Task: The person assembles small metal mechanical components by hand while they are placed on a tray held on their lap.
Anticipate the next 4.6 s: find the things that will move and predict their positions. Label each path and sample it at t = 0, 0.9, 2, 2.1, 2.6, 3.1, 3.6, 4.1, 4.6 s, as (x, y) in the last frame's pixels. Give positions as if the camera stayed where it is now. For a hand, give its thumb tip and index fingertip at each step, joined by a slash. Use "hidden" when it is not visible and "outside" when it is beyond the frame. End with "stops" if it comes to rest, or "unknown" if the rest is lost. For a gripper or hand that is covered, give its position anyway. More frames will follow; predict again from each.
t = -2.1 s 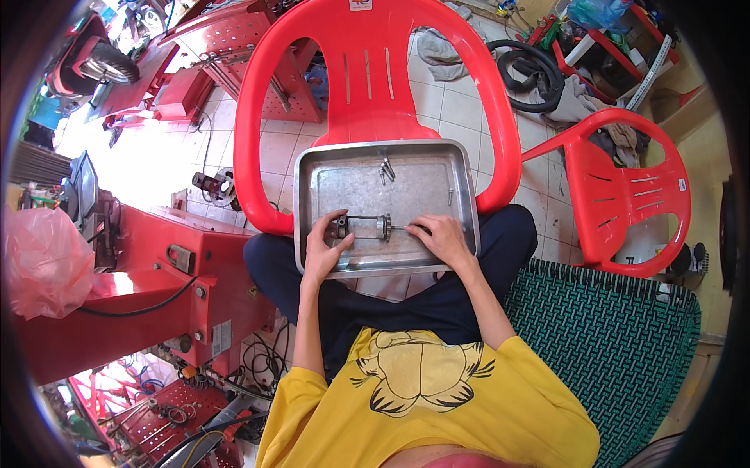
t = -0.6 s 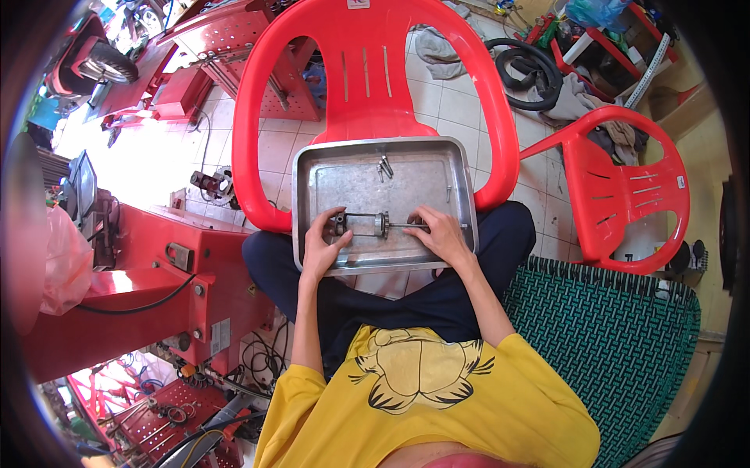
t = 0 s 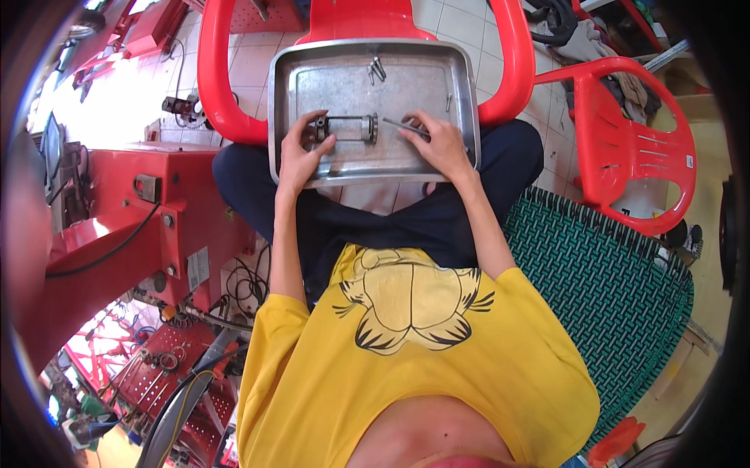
right hand: (401, 133)/(408, 119) (414, 126)/(412, 123) stops

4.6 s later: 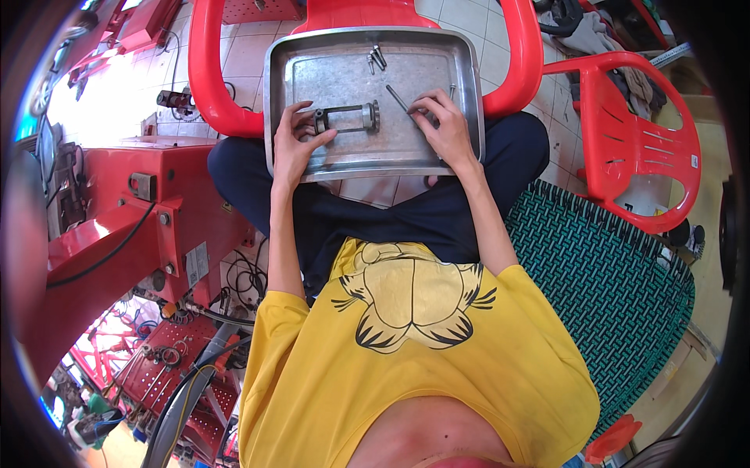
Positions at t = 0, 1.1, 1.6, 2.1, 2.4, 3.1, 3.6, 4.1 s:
cylindrical metal cage frame: (347, 119) (331, 115) (328, 114) (328, 116) (328, 116) (330, 111) (335, 112) (338, 107)
left hand: (335, 134)/(311, 103) (345, 125)/(297, 101) (341, 131)/(309, 108) (343, 136)/(324, 114) (342, 135)/(325, 114) (344, 133)/(317, 119) stops
right hand: (415, 114)/(413, 109) (415, 112)/(413, 107) (414, 112)/(412, 109) (413, 114)/(412, 110) (413, 114)/(412, 109) (413, 115)/(412, 110) (413, 116)/(410, 112) (431, 119)/(428, 115)

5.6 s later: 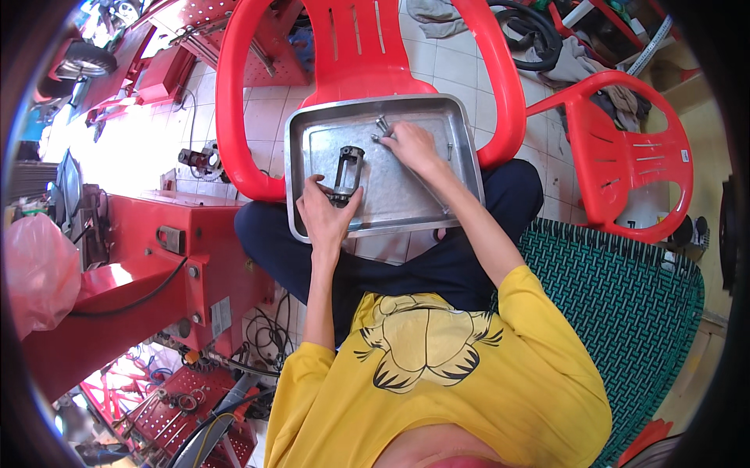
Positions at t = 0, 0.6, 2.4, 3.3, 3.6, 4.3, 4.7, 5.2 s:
cylindrical metal cage frame: (347, 174) (365, 179) stops
small silver bolt: (376, 138) (392, 186) (405, 192) (409, 194) stops
left hand: (358, 192)/(322, 180) (392, 191)/(388, 180) (404, 196)/(398, 192) (407, 201)/(400, 201) (408, 203)/(401, 207) (400, 196)/(396, 201) stops
right hand: (383, 142)/(391, 138) (404, 186)/(409, 176) (405, 188)/(404, 190) (409, 199)/(411, 196) (412, 201)/(416, 191) (416, 196)/(413, 190) (425, 191)/(418, 186) (414, 196)/(415, 189)

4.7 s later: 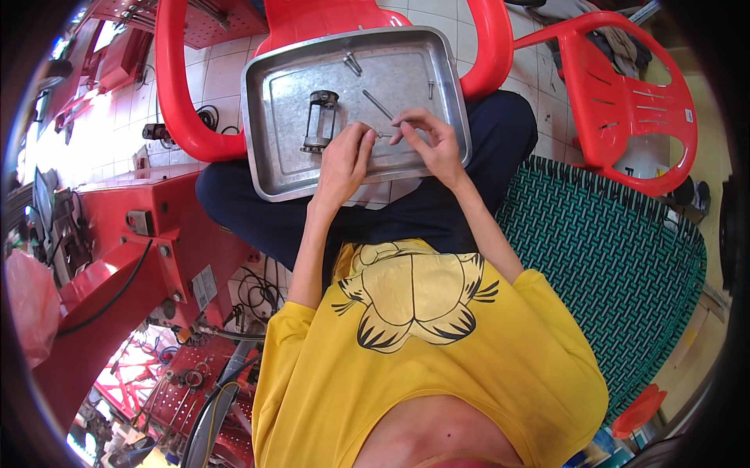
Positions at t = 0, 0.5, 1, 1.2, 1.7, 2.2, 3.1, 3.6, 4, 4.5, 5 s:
right hand: (399, 127)/(391, 122) (387, 133)/(388, 126) (387, 133)/(390, 124) (384, 139)/(386, 130) (387, 129)/(389, 122) (380, 139)/(385, 127) stops

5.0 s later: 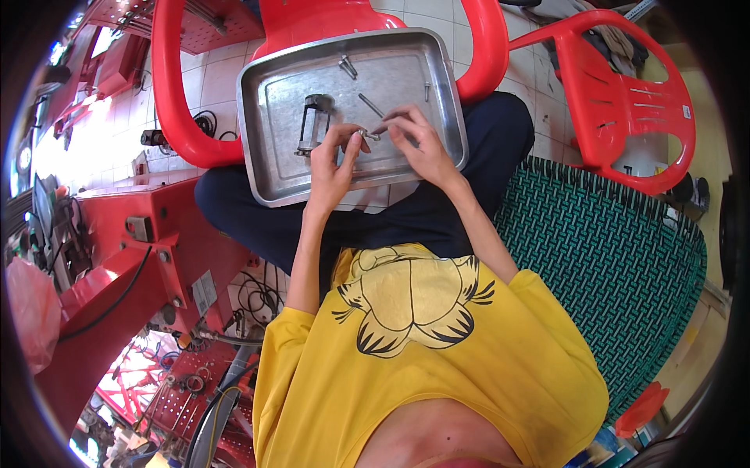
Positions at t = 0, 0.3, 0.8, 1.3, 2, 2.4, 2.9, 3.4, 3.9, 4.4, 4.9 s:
left hand: (359, 136)/(361, 132) (357, 136)/(359, 130) (356, 136)/(360, 130) (356, 136)/(360, 129) (359, 139)/(363, 131) (367, 141)/(368, 132) stops
right hand: (380, 141)/(382, 128) (381, 143)/(382, 130) (375, 147)/(376, 131) (379, 142)/(381, 126) (381, 139)/(380, 139) (383, 136)/(381, 135) (379, 143)/(383, 131) (380, 143)/(383, 132) (385, 132)/(385, 128) stops

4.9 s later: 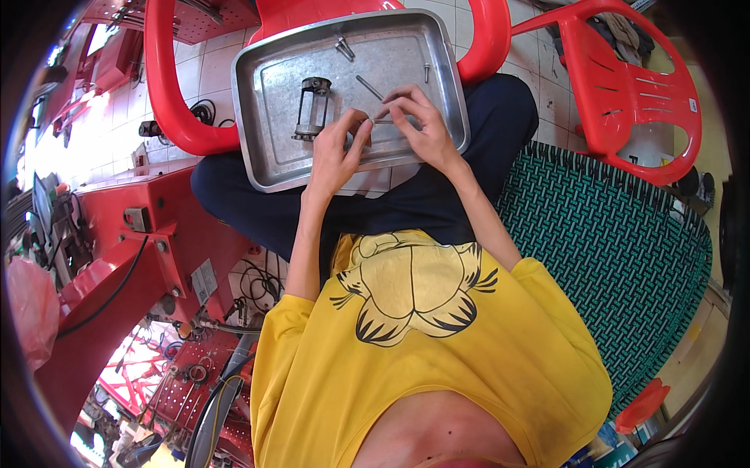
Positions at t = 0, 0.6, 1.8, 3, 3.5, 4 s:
right hand: (387, 111)/(380, 108) (394, 105)/(385, 108) (394, 108)/(381, 107) (378, 119)/(376, 125) (376, 127)/(377, 120) (376, 129)/(379, 118)

